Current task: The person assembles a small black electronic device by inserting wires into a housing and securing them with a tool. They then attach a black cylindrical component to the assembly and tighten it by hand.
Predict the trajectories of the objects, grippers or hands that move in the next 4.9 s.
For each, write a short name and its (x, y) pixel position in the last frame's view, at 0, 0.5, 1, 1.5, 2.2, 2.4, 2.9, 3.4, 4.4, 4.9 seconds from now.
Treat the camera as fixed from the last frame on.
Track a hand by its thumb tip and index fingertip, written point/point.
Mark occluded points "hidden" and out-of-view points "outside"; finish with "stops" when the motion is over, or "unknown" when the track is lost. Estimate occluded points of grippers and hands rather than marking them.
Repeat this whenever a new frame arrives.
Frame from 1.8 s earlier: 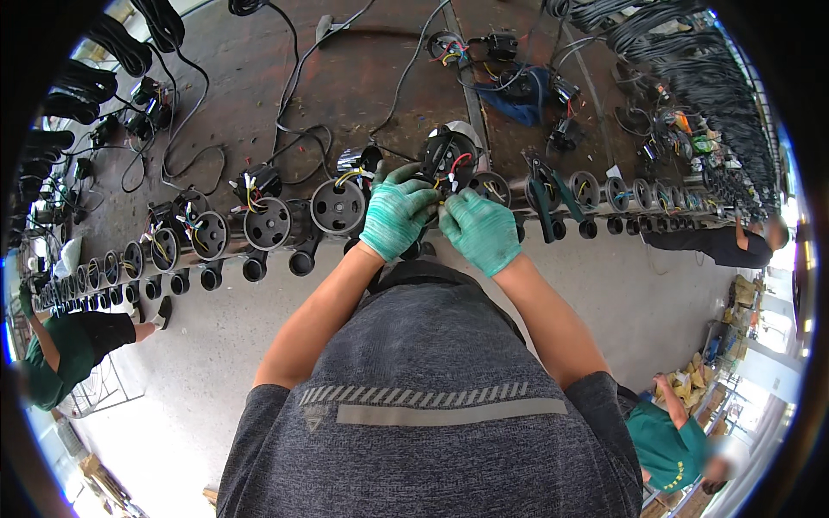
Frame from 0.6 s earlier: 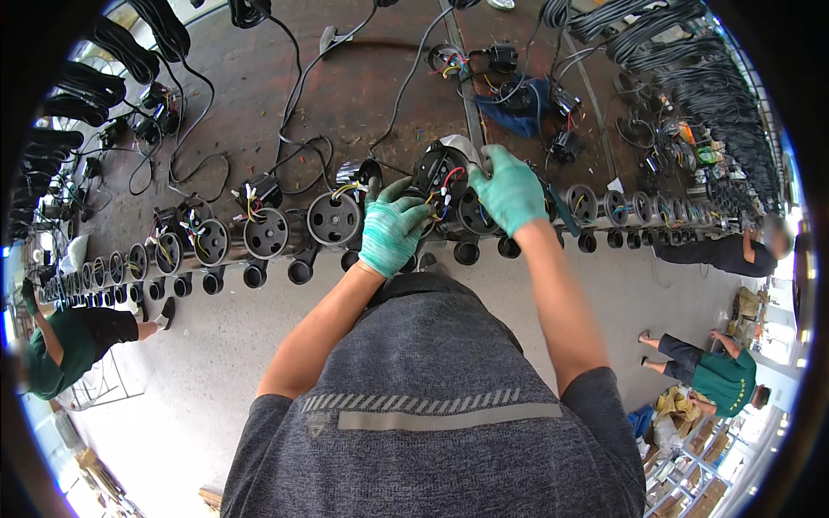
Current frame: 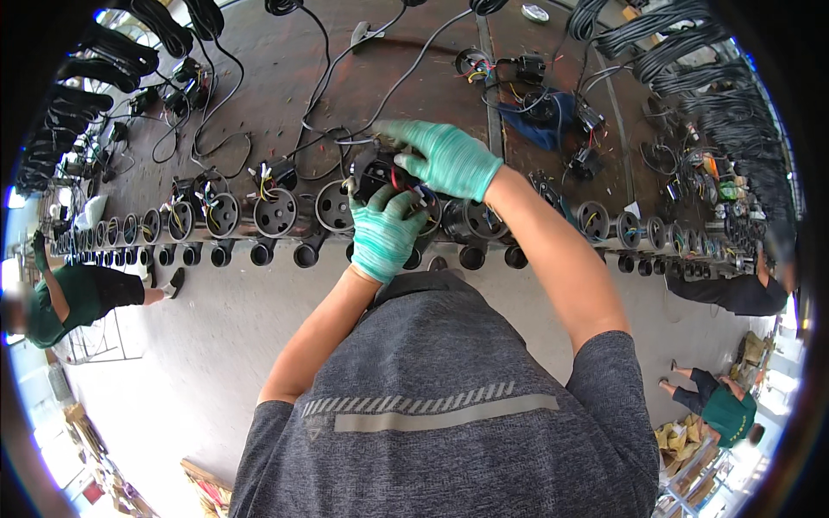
green-handled crimping pliers: (549, 198) (549, 198) (549, 198) (549, 198) (549, 198) (549, 198) (548, 215) (477, 253) (433, 242) (472, 241)
small white wire connector: hidden hidden hidden (466, 214) (438, 215) (433, 208) (434, 212) stops
right hand: (402, 156)/(381, 128) (457, 187)/(451, 188) (466, 146)/(463, 144) (468, 219)/(471, 211) (443, 218)/(449, 212) (434, 216)/(445, 219) (544, 216)/(572, 196) (475, 279)/(493, 245) (432, 276)/(448, 232) (476, 267)/(492, 205)

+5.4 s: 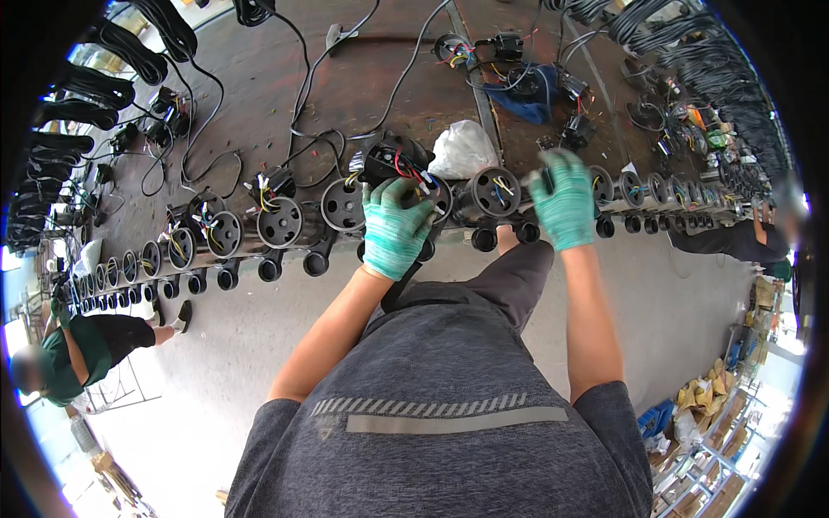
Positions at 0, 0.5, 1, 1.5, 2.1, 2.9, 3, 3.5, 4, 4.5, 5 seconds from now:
left hand: (429, 219)/(430, 202) (425, 219)/(428, 205) (412, 201)/(418, 163) (408, 188)/(419, 169) (408, 179)/(410, 166) (407, 197)/(415, 183) (407, 205)/(415, 191) (411, 223)/(427, 206) (413, 217)/(423, 202) (417, 222)/(419, 199) (413, 216)/(421, 201)
right hand: (536, 174)/(543, 151) (440, 175)/(440, 173) (427, 195)/(425, 183) (422, 182)/(431, 173) (422, 231)/(417, 210) (421, 203)/(435, 193) (426, 205)/(435, 192) (435, 225)/(436, 217) (437, 231)/(435, 221) (438, 222)/(432, 212) (434, 219)/(433, 209)

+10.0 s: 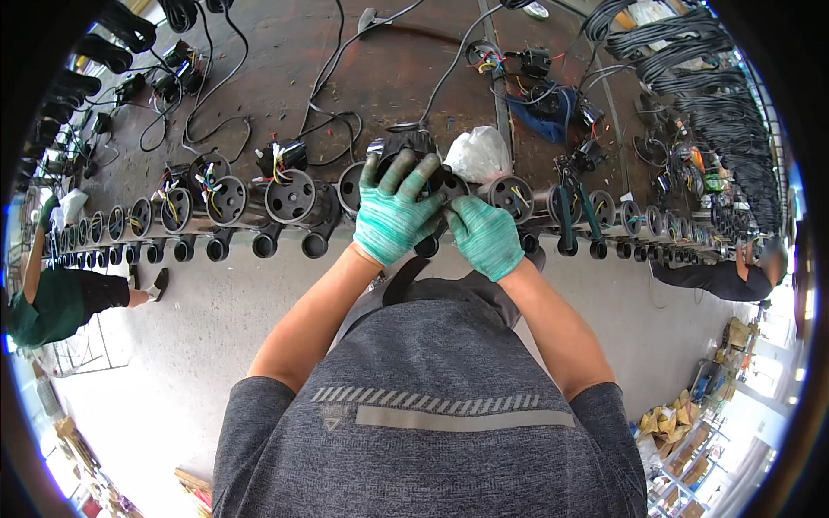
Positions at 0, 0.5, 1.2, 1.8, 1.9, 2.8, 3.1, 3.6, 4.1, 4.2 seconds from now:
green-handled crimping pliers: (571, 193) (571, 193) (571, 193) (571, 193) (571, 193) (571, 193) (571, 193) (576, 187) (542, 238) (496, 254)
small white wire connector: hidden hidden hidden hidden (509, 147) (447, 204) (442, 203) (435, 211) stops
left hand: (434, 216)/(442, 197) (435, 214)/(437, 202) (429, 221)/(437, 207) (423, 221)/(437, 204) (424, 219)/(436, 204) (426, 213)/(433, 201) (424, 212)/(430, 200) stops
right hand: (451, 213)/(454, 206) (446, 209)/(443, 213) (483, 179)/(475, 172) (500, 135)/(496, 127) (503, 154)/(499, 144) (444, 219)/(449, 208) (442, 213)/(443, 210) (541, 210)/(560, 192) (521, 264)/(542, 221) (483, 276)/(497, 235)

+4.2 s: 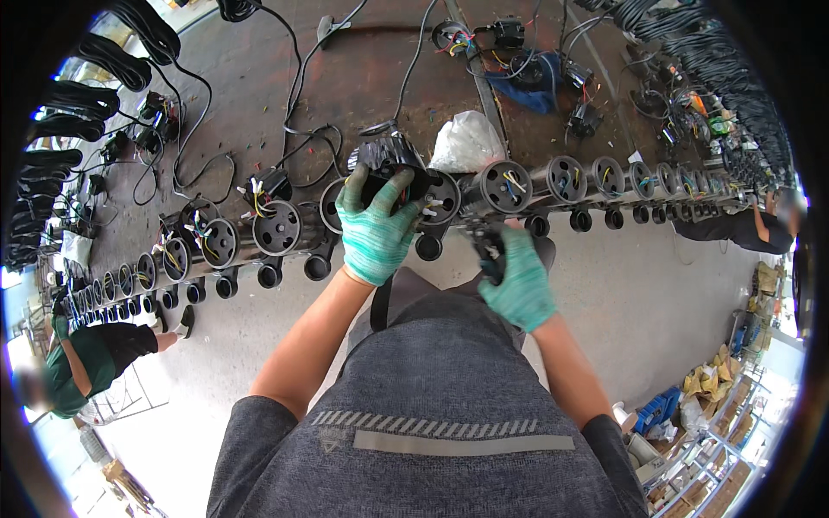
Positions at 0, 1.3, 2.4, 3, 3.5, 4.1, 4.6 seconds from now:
green-handled crimping pliers: (491, 254) (436, 233) (562, 166) (568, 171) stops
left hand: (411, 218)/(414, 208) (407, 216)/(411, 206) (407, 212)/(413, 176) (392, 209)/(394, 180) (387, 203)/(387, 187) (395, 209)/(400, 181) (401, 213)/(410, 194)
right hand: (490, 272)/(497, 227) (438, 265)/(442, 206) (557, 181)/(571, 145) (413, 200)/(407, 177) (409, 196)/(409, 179) (421, 195)/(429, 197) (416, 210)/(419, 207)

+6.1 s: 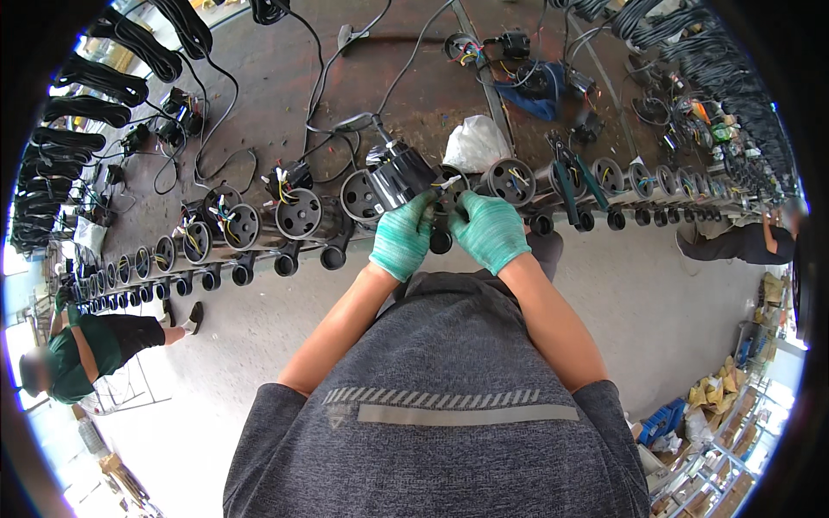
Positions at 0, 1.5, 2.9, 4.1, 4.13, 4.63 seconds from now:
black pump cap with power cord and wires: (400, 176) (419, 184) (419, 189) (419, 204) stops
left hand: (429, 206)/(436, 194) (438, 217)/(444, 193) (432, 220)/(440, 191) (438, 224)/(445, 194) (439, 225)/(447, 194) (428, 225)/(438, 199)
right hand: (454, 212)/(464, 210) (458, 208)/(463, 207) (457, 214)/(457, 208) (498, 136)/(495, 134) (498, 136)/(495, 136) (491, 144)/(487, 136)

